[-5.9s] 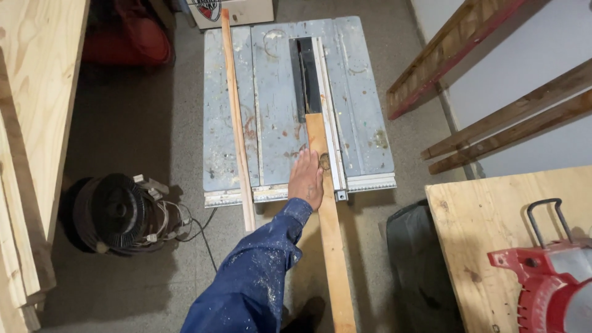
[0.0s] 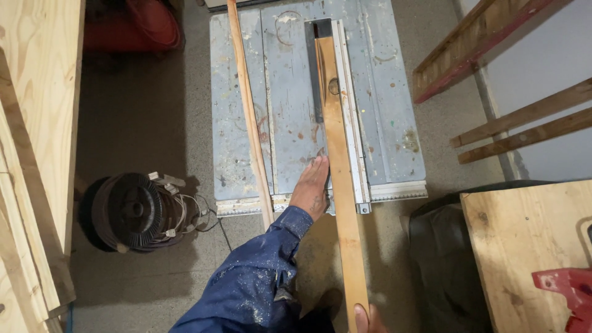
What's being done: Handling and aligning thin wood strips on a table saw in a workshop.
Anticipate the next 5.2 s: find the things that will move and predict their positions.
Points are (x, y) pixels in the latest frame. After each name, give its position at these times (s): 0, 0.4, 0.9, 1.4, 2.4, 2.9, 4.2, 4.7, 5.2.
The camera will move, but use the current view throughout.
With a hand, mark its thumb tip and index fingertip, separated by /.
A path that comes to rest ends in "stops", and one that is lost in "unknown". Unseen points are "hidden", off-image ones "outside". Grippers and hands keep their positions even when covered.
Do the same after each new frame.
flat tan wooden board: (341, 180) (340, 172) (339, 164) (337, 149) (334, 125) (332, 103) (331, 90) (329, 80) (327, 69)
left hand: (312, 190)/(327, 158) (314, 187)/(327, 157) (312, 190)/(326, 157) (312, 189)/(326, 158) (314, 191)/(324, 159) (350, 254)/(341, 227) (344, 212)/(337, 184) (343, 194)/(336, 167) (338, 175)/(334, 150)
right hand: (359, 306)/(355, 316) (347, 323)/(354, 294) (354, 274)/(350, 287) (350, 257)/(346, 271) (346, 218)/(346, 239) (345, 211)/(338, 225) (352, 190)/(344, 175) stops

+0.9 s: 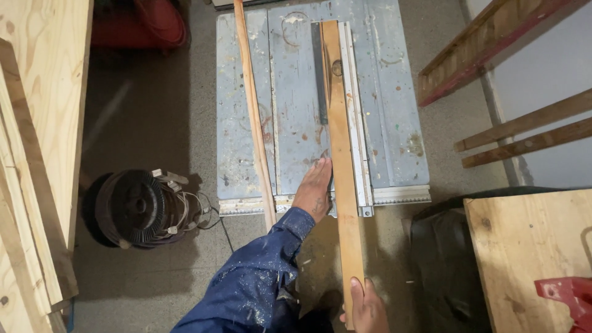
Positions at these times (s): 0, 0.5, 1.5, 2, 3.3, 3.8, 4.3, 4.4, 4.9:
flat tan wooden board: (343, 166) (341, 152) (339, 127) (337, 106) (337, 92) (336, 82) (334, 71) (334, 69) (331, 59)
left hand: (315, 192)/(331, 160) (316, 191)/(330, 160) (317, 193)/(328, 161) (353, 257)/(344, 230) (347, 215)/(340, 187) (346, 197)/(340, 169) (342, 178)/(339, 152) (342, 172)/(339, 149) (339, 162)/(340, 143)
right hand: (356, 278)/(351, 291) (353, 261)/(348, 275) (349, 221)/(348, 242) (348, 214)/(341, 228) (356, 194)/(348, 178) (354, 193)/(348, 181) (355, 194)/(347, 182) (355, 193)/(347, 182) (349, 163)/(348, 159)

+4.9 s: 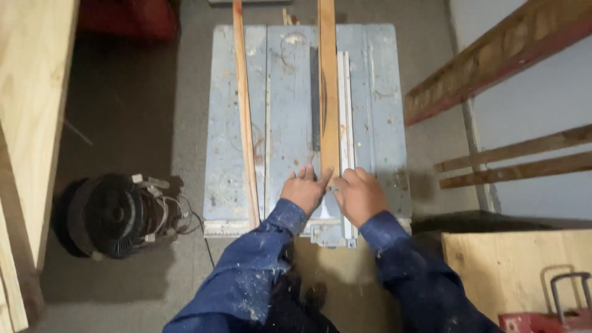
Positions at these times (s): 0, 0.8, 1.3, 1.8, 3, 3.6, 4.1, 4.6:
flat tan wooden board: (329, 89) (332, 84) (329, 78) (327, 71) (329, 53) (328, 21) outside outside
left hand: (328, 189)/(331, 169) (312, 182)/(316, 172) (317, 186)/(318, 178) (316, 185)/(318, 179) (317, 186)/(317, 179) (315, 193)/(317, 179) stops
right hand: (338, 191)/(337, 187) (340, 176)/(340, 180) (338, 164)/(343, 173) (337, 150)/(345, 160) (335, 136)/(343, 140) (338, 107)/(339, 113) (342, 80)/(340, 86) (348, 58)/(343, 60)

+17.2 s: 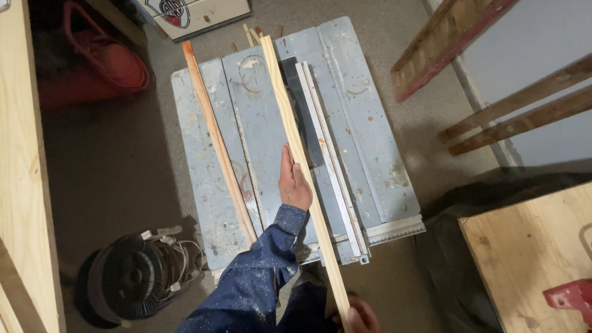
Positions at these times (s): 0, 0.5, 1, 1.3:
flat tan wooden board: (304, 180) (303, 169) (295, 146) (292, 132)
left hand: (295, 165)/(283, 148) (289, 152)/(277, 134) (284, 130)/(273, 114) (282, 128)/(274, 112)

